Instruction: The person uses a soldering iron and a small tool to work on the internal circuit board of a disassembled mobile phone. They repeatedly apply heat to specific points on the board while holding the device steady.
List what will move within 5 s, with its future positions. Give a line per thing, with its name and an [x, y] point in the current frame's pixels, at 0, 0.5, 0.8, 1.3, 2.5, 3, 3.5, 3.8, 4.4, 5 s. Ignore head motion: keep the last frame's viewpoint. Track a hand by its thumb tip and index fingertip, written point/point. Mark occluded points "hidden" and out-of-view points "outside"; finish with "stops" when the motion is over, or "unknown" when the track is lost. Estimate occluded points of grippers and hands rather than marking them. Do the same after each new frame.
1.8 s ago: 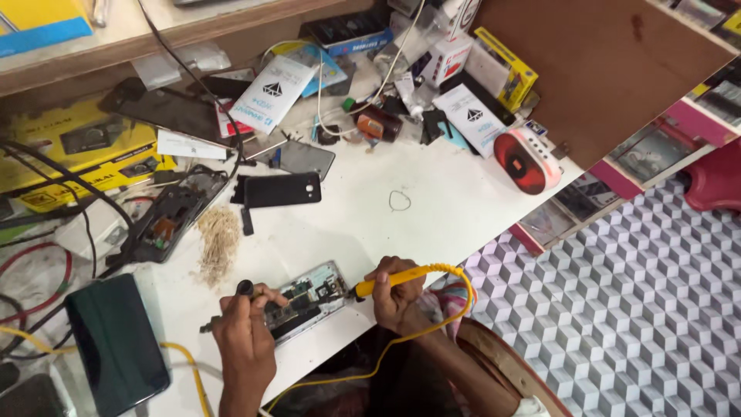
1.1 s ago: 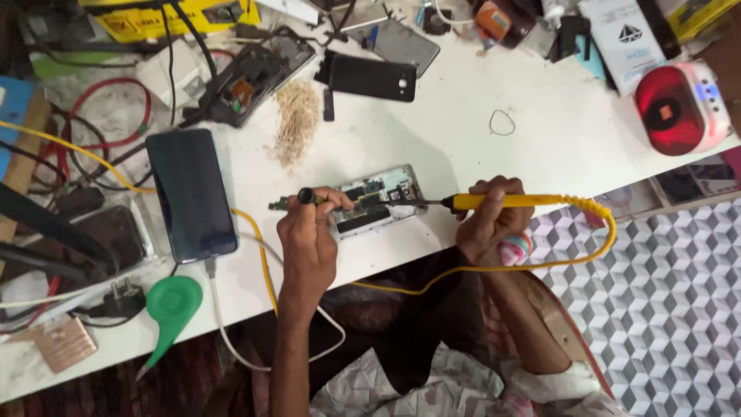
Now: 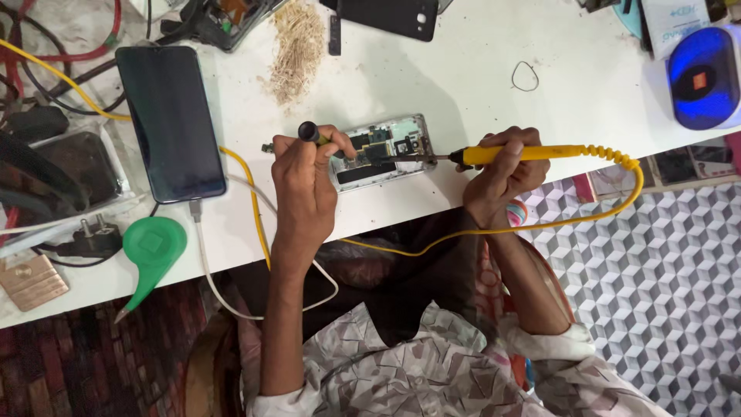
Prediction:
right hand: [519, 138]/[490, 146] [513, 140]/[484, 146] [513, 139]/[483, 149] [494, 130]/[477, 150] [541, 130]/[515, 118] [551, 133]/[518, 144] [521, 136]/[496, 155] [521, 138]/[491, 155] [511, 146]/[483, 164] [467, 127]/[464, 156]

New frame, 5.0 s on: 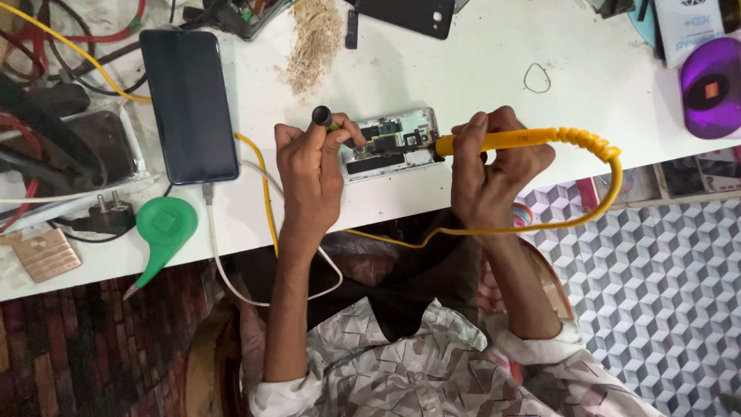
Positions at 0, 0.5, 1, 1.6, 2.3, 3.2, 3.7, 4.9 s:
left hand: [339, 124]/[350, 113] [338, 128]/[353, 131] [336, 120]/[349, 130] [338, 121]/[349, 138] [336, 118]/[349, 131] [332, 117]/[346, 131] [334, 117]/[347, 128] [342, 114]/[353, 129]
right hand: [477, 113]/[472, 143] [516, 126]/[492, 145] [570, 153]/[541, 157] [549, 158]/[538, 145] [523, 129]/[502, 134] [504, 125]/[489, 132] [502, 122]/[485, 131] [499, 131]/[485, 143]

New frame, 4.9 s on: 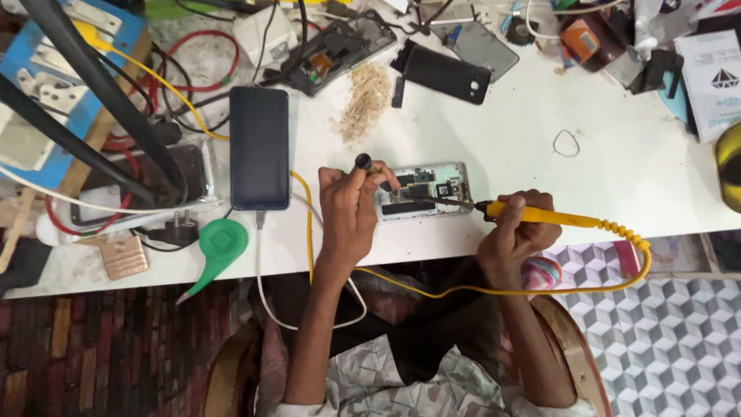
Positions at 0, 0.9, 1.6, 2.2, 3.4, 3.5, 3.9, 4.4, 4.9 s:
right hand: [519, 195]/[508, 204] [542, 192]/[527, 198] [535, 186]/[517, 197] [529, 192]/[513, 198] [529, 191]/[515, 200] [530, 190]/[516, 199] [528, 193]/[516, 201] [527, 194]/[511, 205] [557, 192]/[535, 199]

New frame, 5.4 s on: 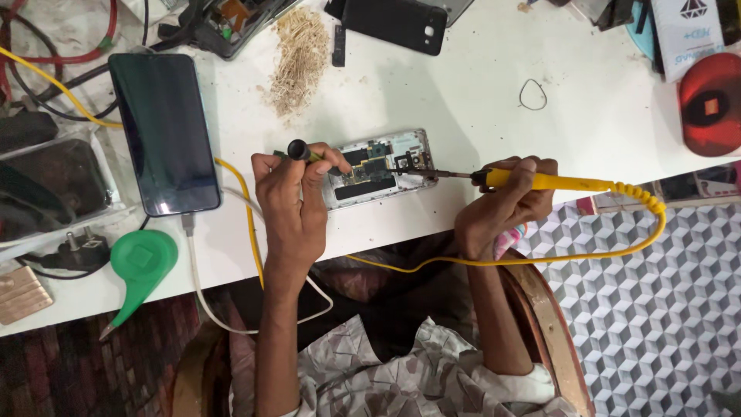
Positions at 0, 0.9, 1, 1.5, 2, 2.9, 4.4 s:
left hand: [322, 156]/[334, 164] [317, 149]/[335, 159] [319, 153]/[333, 160] [312, 149]/[330, 160] [309, 154]/[322, 159] [299, 149]/[310, 150] [318, 160]/[339, 164]
right hand: [535, 163]/[509, 173] [523, 164]/[500, 176] [521, 166]/[497, 178] [507, 159]/[486, 171] [513, 159]/[488, 173] [507, 162]/[481, 174] [508, 158]/[482, 168]

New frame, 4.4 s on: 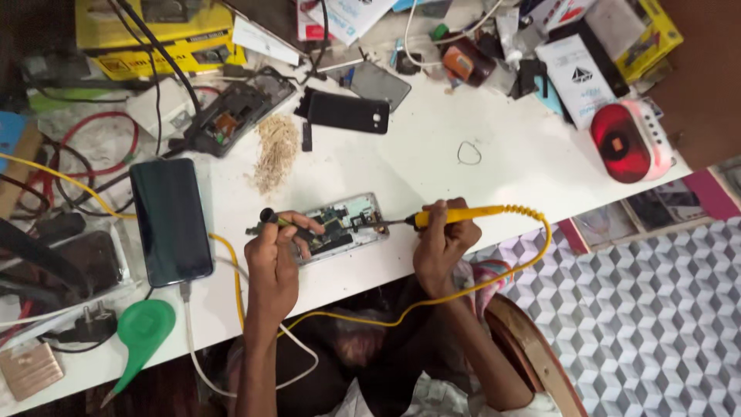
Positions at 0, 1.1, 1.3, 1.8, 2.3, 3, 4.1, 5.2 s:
right hand: [442, 201]/[427, 213] [453, 206]/[440, 214] [455, 196]/[439, 209] [457, 200]/[444, 208] [450, 205]/[439, 214] [401, 191]/[406, 212] [427, 203]/[422, 214] [439, 210]/[427, 220]

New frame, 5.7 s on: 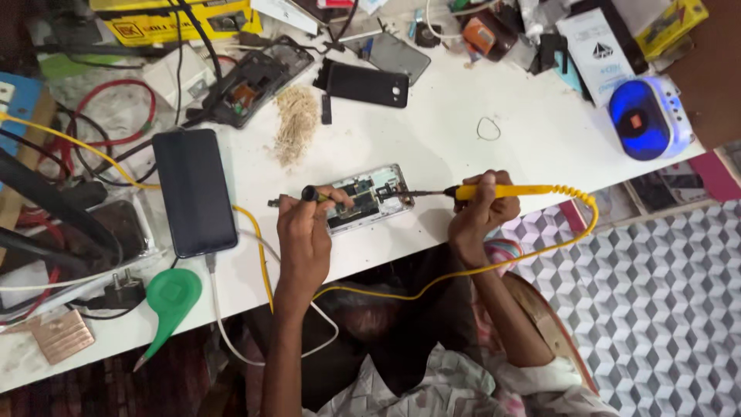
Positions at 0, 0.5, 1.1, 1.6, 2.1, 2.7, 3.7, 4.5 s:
left hand: [324, 201]/[341, 196] [323, 198]/[340, 194] [316, 207]/[331, 208] [327, 207]/[336, 213] [319, 201]/[330, 201] [311, 196]/[319, 196] [310, 203]/[321, 201] [310, 203]/[328, 199]
right hand: [494, 174]/[474, 185] [493, 174]/[474, 185] [478, 178]/[461, 187] [484, 178]/[468, 188] [477, 181]/[459, 192] [486, 181]/[468, 182] [488, 178]/[469, 187] [487, 173]/[470, 184]

